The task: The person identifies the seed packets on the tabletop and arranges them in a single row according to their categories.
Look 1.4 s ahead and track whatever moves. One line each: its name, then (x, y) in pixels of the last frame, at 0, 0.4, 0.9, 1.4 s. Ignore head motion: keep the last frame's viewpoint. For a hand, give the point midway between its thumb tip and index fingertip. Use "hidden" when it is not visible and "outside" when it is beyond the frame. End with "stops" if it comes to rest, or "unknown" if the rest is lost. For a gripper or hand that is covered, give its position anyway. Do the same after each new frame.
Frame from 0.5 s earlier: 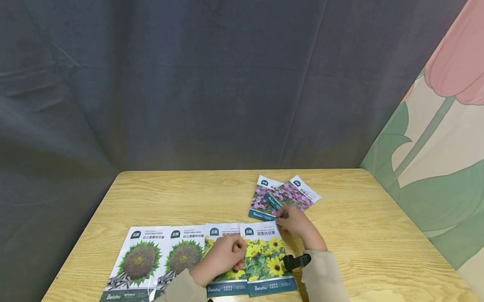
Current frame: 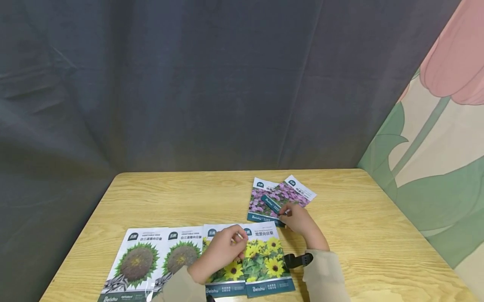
left hand: (254, 242) (256, 223) (252, 207) unknown

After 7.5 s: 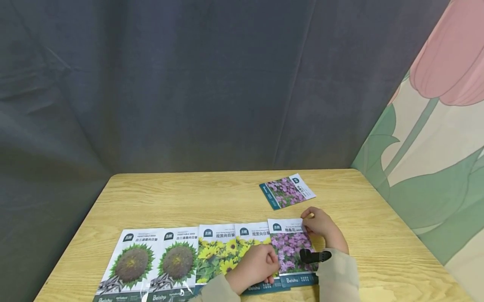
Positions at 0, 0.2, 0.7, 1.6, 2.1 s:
left hand: (285, 267) (285, 263) (282, 241) (269, 203) unknown
right hand: (308, 221) (308, 220) (308, 217) (317, 195) unknown

